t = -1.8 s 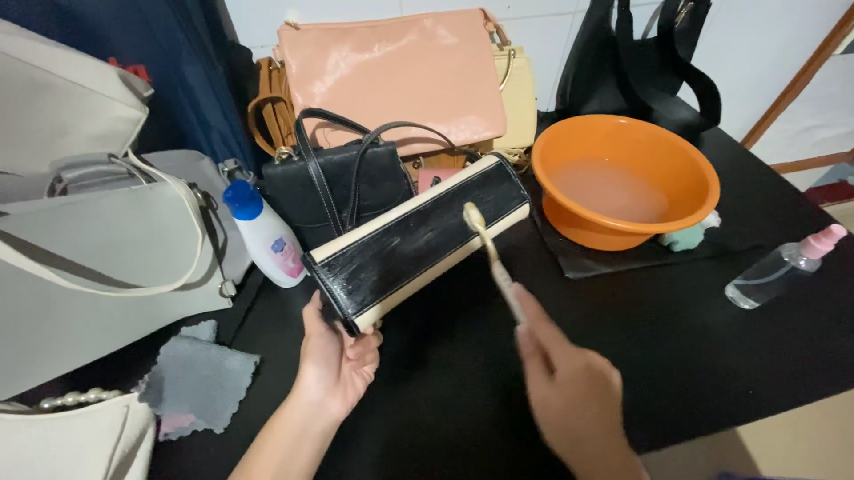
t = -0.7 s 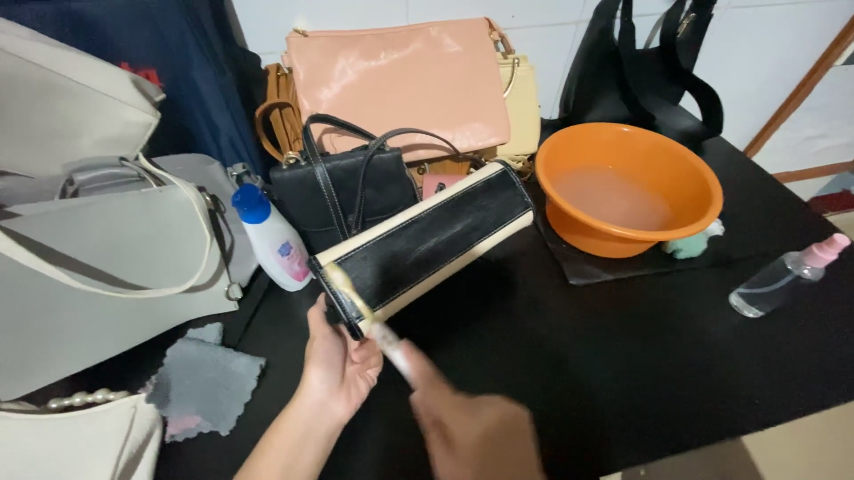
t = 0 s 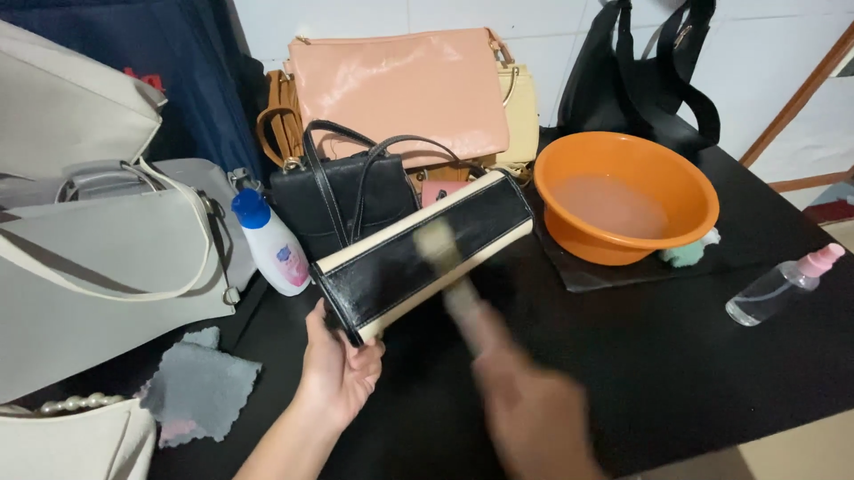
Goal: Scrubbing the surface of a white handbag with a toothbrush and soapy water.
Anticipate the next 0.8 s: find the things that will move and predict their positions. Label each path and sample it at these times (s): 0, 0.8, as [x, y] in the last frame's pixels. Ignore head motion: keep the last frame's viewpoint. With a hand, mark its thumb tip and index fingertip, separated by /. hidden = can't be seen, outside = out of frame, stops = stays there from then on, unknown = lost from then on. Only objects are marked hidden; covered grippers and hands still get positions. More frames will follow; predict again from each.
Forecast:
toothbrush: [460, 293] [488, 301]
right hand: [491, 363]/[486, 307] [521, 372]/[520, 320]

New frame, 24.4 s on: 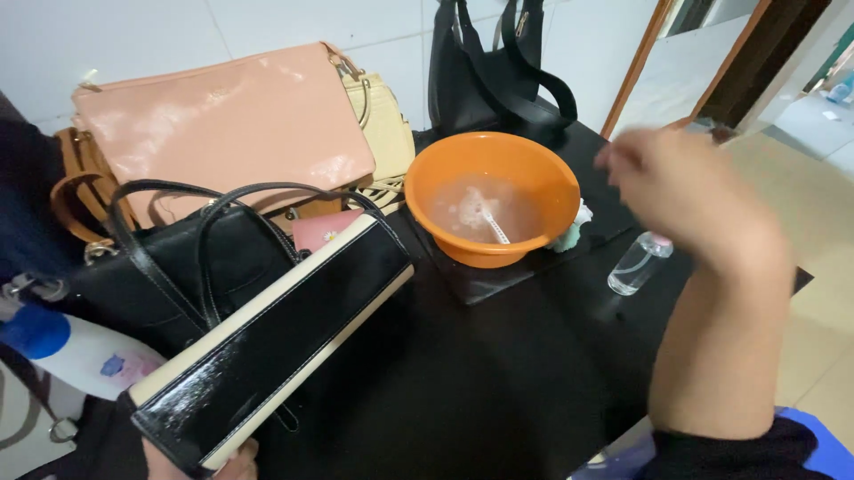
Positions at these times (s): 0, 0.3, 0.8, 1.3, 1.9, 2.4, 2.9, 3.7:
black and cream handbag: [274, 344] [284, 332] [287, 331] [301, 328] [287, 314] [291, 321] [293, 323] [314, 350]
small green cloth: [570, 233] [576, 234] [587, 235] [511, 205] [502, 166] [491, 165] hidden hidden
left hand: [141, 399]/[244, 402] [174, 400]/[251, 380] [192, 382]/[219, 408] [192, 385]/[230, 413] [179, 384]/[233, 389] [179, 385]/[220, 396] [177, 385]/[222, 400] [163, 383]/[199, 471]
right hand: [627, 157]/[605, 172] [549, 255]/[544, 235] [581, 250]/[591, 238] [507, 217]/[492, 195] [520, 159]/[493, 182] [465, 123]/[493, 158] [460, 137]/[492, 168] [496, 211]/[486, 204]

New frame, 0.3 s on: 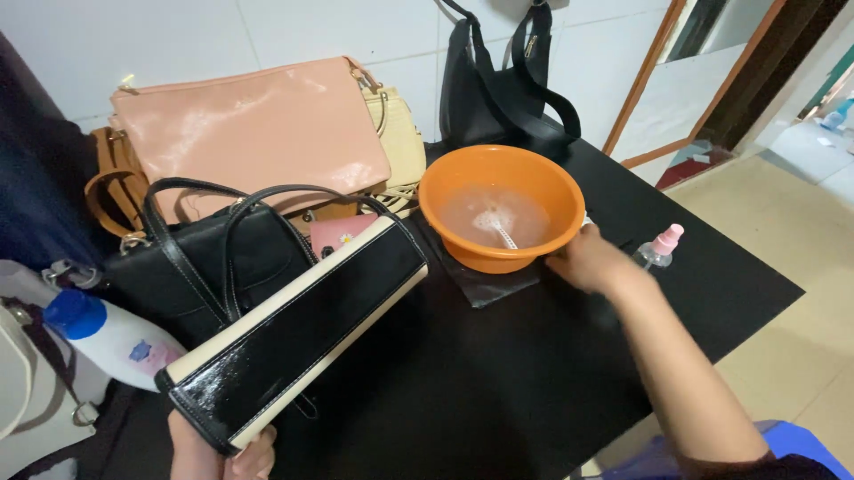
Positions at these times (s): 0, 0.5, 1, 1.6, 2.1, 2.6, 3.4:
black and cream handbag: [296, 331] [303, 327] [316, 324] [303, 311] [307, 317] [309, 319] [329, 344]
small green cloth: [577, 237] [587, 238] [514, 213] [507, 176] [497, 174] hidden hidden
left hand: [191, 394]/[264, 376] [212, 374]/[237, 399] [212, 376]/[247, 404] [200, 375]/[251, 381] [201, 375]/[239, 387] [199, 375]/[241, 391] [188, 371]/[221, 455]
right hand: [551, 260]/[546, 242] [582, 252]/[591, 242] [511, 223]/[496, 203] [524, 169]/[498, 190] [473, 135]/[499, 168] [468, 148]/[498, 177] [500, 218]/[491, 212]

